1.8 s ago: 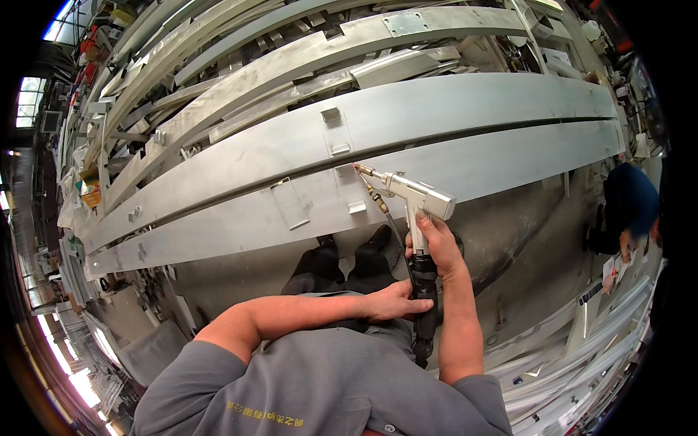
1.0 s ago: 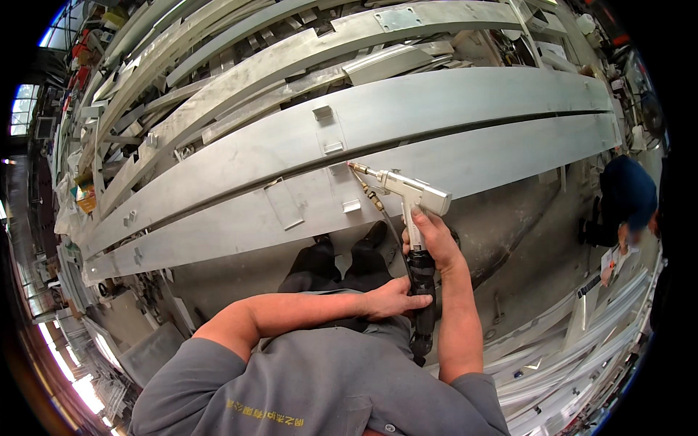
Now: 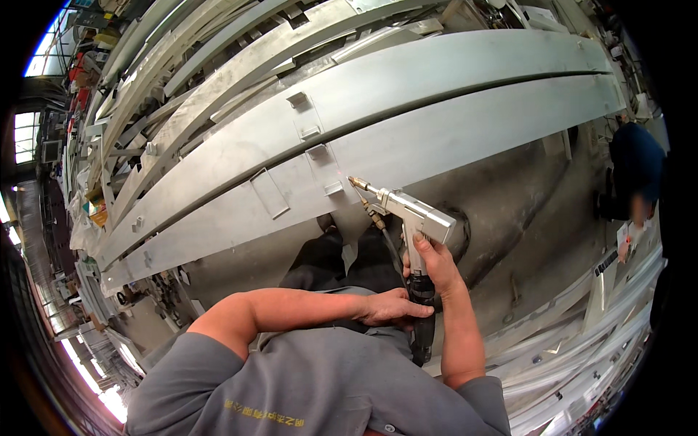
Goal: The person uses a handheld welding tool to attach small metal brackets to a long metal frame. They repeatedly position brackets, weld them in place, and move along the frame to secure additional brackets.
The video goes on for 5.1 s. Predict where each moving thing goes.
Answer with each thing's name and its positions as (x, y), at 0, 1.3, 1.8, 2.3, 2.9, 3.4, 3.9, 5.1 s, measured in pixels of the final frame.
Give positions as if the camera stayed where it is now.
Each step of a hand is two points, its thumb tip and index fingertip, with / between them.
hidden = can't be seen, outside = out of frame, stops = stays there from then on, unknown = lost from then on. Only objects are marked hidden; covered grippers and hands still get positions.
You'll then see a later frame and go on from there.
silver handheld welding gun with black cable: (413, 226) (407, 223) (413, 219) (416, 224) (410, 219) (411, 220) (407, 232) (308, 246)
left hand: (430, 309)/(429, 314) (432, 301)/(433, 307) (438, 300)/(435, 307) (437, 306)/(434, 315) (430, 301)/(427, 310) (432, 301)/(429, 311) (418, 313)/(418, 317) (324, 327)/(332, 319)
right hand: (415, 234)/(406, 241) (413, 230)/(402, 240) (414, 228)/(405, 234) (419, 234)/(410, 241) (411, 230)/(401, 236) (412, 230)/(405, 233) (408, 242)/(398, 246) (292, 267)/(315, 256)

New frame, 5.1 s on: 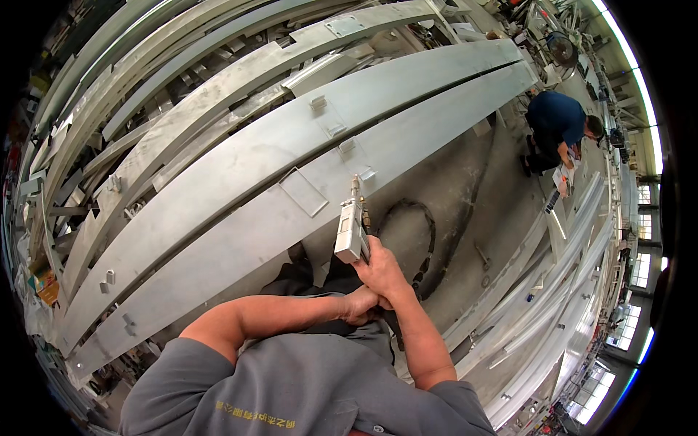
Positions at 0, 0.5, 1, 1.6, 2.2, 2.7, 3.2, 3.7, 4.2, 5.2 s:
silver handheld welding gun with black cable: (353, 234) (354, 235) (353, 235) (354, 235) (351, 237) (352, 236) (352, 234) (356, 237) (458, 182) (371, 200)
left hand: (391, 308)/(394, 297) (391, 308)/(396, 297) (389, 308)/(394, 297) (387, 311)/(393, 299) (386, 311)/(391, 300) (384, 311)/(392, 300) (391, 308)/(396, 297) (396, 309)/(403, 299) (372, 308)/(361, 298) (304, 309)/(276, 296)
right hand: (351, 256)/(365, 240) (352, 256)/(366, 241) (352, 256)/(367, 242) (352, 257)/(366, 241) (351, 258)/(365, 244) (351, 257)/(365, 244) (352, 256)/(366, 242) (358, 262)/(369, 245) (437, 218)/(433, 176) (355, 202)/(351, 205)

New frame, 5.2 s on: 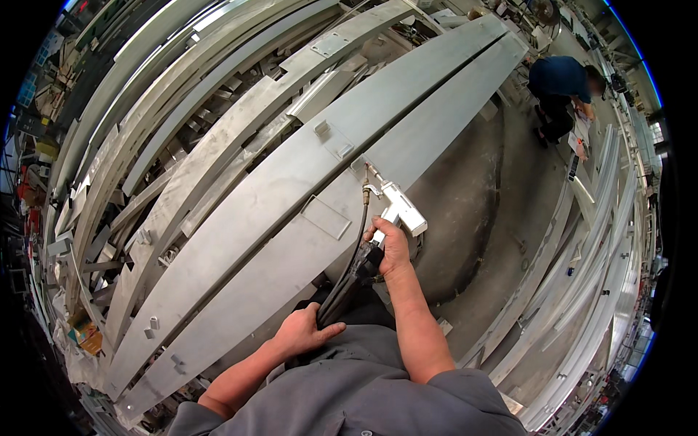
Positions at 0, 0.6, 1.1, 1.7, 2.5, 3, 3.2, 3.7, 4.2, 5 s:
silver handheld welding gun with black cable: (390, 214) (391, 216) (386, 222) (390, 215) (390, 214) (384, 221) (380, 224) (304, 160) (329, 168) (326, 166)
left hand: (343, 328)/(316, 320) (340, 335)/(310, 325) (337, 344)/(307, 334) (340, 333)/(311, 323) (340, 332)/(312, 320) (331, 337)/(302, 325) (323, 343)/(296, 327) (214, 317)/(205, 264) (242, 265)/(241, 226) (245, 260)/(246, 225)
right hand: (376, 218)/(373, 221) (373, 221)/(371, 224) (369, 228)/(366, 231) (376, 219)/(374, 220) (376, 218)/(373, 218) (369, 224)/(366, 228) (365, 226)/(363, 228) (273, 173)/(291, 160) (304, 172)/(316, 175) (301, 169)/(312, 180)

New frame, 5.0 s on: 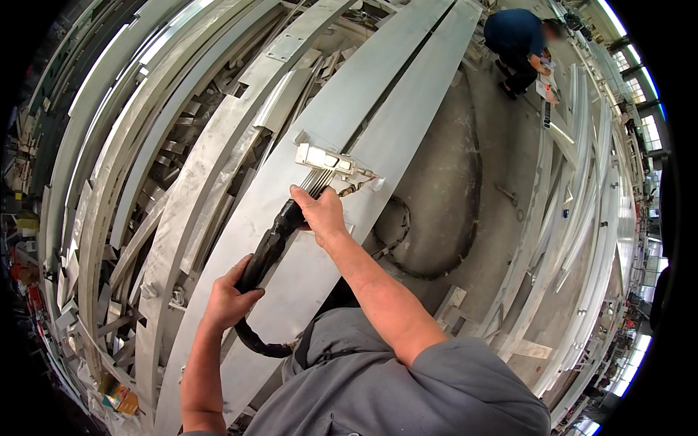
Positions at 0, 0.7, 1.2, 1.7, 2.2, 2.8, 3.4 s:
silver handheld welding gun with black cable: (317, 179) (316, 180) (313, 186) (315, 194) (330, 181) (340, 175) (342, 177)
left hand: (262, 294)/(252, 258) (262, 297)/(253, 260) (259, 303)/(249, 264) (256, 314)/(246, 278) (308, 346)/(289, 331) (319, 324)/(296, 317) (322, 329)/(296, 321)
right hand: (294, 188)/(305, 195) (294, 188)/(302, 200) (291, 196)/(299, 206) (291, 204)/(301, 206) (314, 192)/(315, 192) (330, 186)/(329, 179) (334, 191)/(333, 184)

